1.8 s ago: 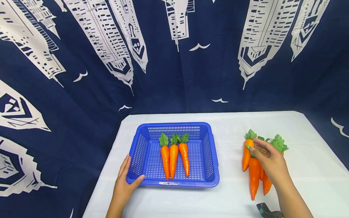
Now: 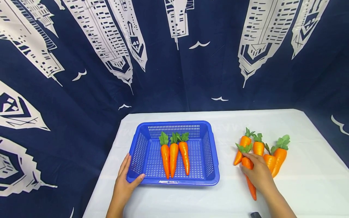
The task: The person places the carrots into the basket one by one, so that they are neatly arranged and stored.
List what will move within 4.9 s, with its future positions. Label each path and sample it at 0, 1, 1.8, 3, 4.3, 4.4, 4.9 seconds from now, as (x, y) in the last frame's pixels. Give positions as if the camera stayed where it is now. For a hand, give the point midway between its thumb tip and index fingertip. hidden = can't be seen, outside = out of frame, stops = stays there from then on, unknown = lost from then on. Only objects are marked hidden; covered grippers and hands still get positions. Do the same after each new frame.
orange carrot with green leaves: (249, 174) (244, 164) (233, 145) (188, 136) (179, 153) (179, 153) (179, 156)
right hand: (246, 160) (245, 151) (237, 130) (191, 126) (179, 143) stops

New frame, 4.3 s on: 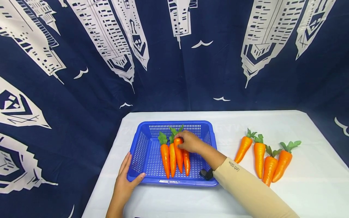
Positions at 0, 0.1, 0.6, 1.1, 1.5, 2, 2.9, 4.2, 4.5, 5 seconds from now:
small orange carrot with green leaves: (243, 148) (243, 148) (243, 148) (243, 148) (243, 148) (243, 148) (243, 148) (240, 150) (233, 147) (229, 146)
right hand: (180, 143) (179, 144) (180, 145) (181, 141) (182, 128) (196, 117) (233, 115) (244, 132) (238, 138) (235, 138)

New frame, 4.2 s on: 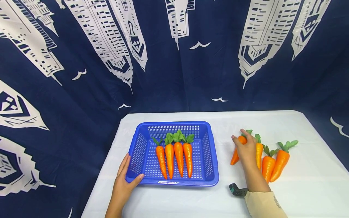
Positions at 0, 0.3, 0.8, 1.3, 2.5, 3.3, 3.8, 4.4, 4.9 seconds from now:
small orange carrot with green leaves: (238, 150) (231, 147) (228, 146) (228, 144) (209, 129) (185, 133) (178, 140) (174, 150) (173, 158)
right hand: (242, 132) (236, 138) (233, 138) (235, 135) (216, 119) (187, 124) (179, 130) (176, 141) (174, 148)

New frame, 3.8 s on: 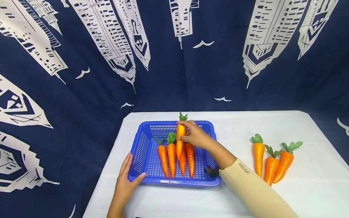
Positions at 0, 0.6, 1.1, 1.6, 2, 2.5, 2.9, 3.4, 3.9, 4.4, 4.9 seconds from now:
small orange carrot with green leaves: (181, 140) (177, 149) (176, 158) stops
right hand: (182, 130) (178, 140) (176, 148) (177, 148) (177, 142) (184, 130) (204, 125) (235, 128) (261, 139) (276, 150) (276, 156)

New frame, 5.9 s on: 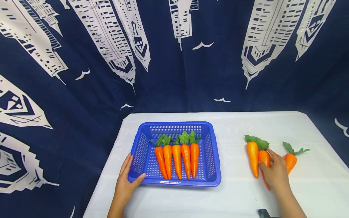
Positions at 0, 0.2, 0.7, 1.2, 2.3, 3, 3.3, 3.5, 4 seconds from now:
thick orange carrot with green leaves: (265, 167) (265, 167) (267, 164) (263, 157) (238, 138) (220, 133) (209, 130) (202, 130) (191, 129)
right hand: (269, 156) (269, 156) (271, 152) (269, 144) (242, 124) (221, 119) (212, 118) (205, 117) (193, 117)

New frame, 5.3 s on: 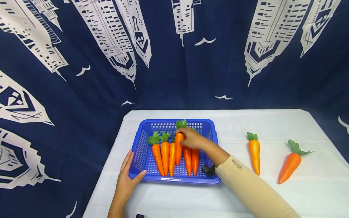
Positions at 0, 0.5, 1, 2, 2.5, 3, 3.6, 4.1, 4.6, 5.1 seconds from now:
thick orange carrot with green leaves: (179, 147) (175, 154) (176, 157) stops
right hand: (181, 138) (179, 145) (181, 147) (197, 119) (223, 112) (244, 118) (256, 131) (258, 137) (257, 142) (257, 136)

